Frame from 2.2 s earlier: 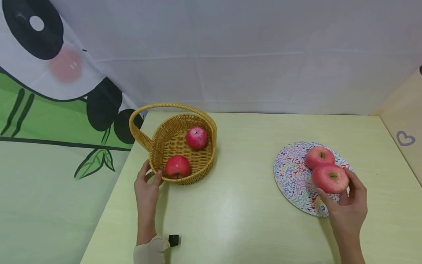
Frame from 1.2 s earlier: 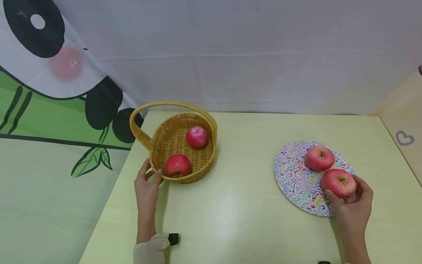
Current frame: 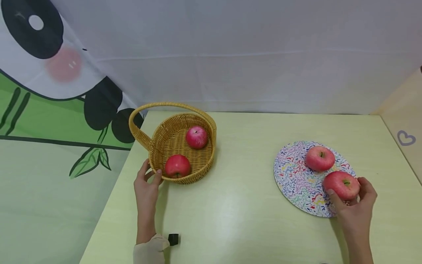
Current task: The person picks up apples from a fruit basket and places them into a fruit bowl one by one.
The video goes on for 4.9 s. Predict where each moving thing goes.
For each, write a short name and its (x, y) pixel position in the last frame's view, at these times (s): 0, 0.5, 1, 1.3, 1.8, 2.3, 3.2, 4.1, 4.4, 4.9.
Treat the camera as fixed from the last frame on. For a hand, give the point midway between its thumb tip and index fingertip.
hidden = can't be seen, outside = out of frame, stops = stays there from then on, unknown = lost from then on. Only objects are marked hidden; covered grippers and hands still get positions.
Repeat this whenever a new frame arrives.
right hand: (339, 183) (344, 181) (340, 176) (326, 175) (301, 165) (275, 160) (231, 157) (192, 153) (182, 153) (173, 161)

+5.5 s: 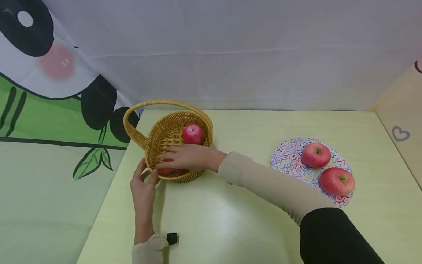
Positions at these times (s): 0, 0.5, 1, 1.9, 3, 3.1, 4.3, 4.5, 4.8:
red apple: (171, 168) (171, 168) (172, 170) (174, 168) (176, 157) (176, 157) (206, 151) (215, 149) (230, 146)
right hand: (163, 168) (163, 169) (165, 168) (165, 168) (170, 157) (171, 157) (200, 153) (208, 150) (223, 148)

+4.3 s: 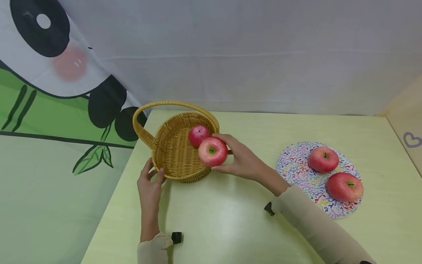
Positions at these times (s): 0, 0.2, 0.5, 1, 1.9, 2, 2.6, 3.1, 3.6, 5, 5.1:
red apple: (213, 151) (221, 149) (236, 147) (258, 149) (290, 161) (291, 163) (296, 172) stops
right hand: (206, 153) (214, 151) (229, 149) (251, 150) (282, 161) (284, 162) (289, 170) (288, 172) (288, 172) (291, 169) (292, 168)

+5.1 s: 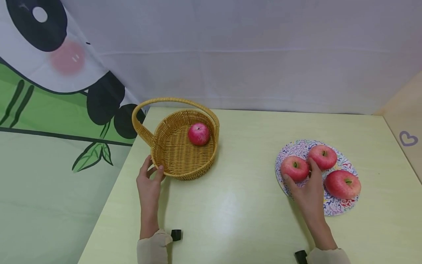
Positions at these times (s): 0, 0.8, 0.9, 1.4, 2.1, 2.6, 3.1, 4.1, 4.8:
right hand: (291, 166) (288, 160) (285, 158) (269, 156) (237, 152) (215, 150) (198, 148) (187, 141) (184, 140)

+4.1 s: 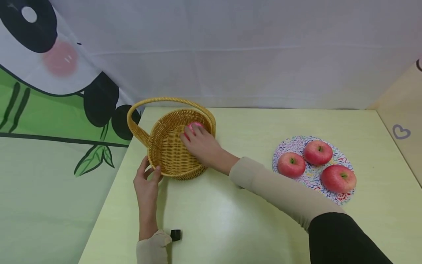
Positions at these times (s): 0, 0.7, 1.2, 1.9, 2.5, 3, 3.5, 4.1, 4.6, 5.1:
dark pink apple: (194, 129) (194, 129) (198, 129) (198, 128) (189, 132) (185, 141) (186, 144) (185, 146) (186, 149) (196, 150)
right hand: (184, 141) (181, 140) (184, 137) (184, 137) (181, 135) (178, 141) (178, 144) (178, 147) (181, 150) (190, 150)

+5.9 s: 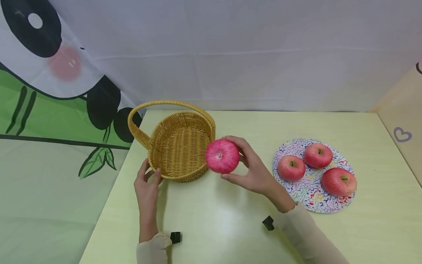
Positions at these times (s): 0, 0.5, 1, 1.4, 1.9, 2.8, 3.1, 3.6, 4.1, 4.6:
dark pink apple: (222, 156) (242, 161) (263, 167) (276, 172) (292, 180) (313, 190) stops
right hand: (217, 158) (238, 163) (258, 168) (273, 174) (290, 182) (309, 190) stops

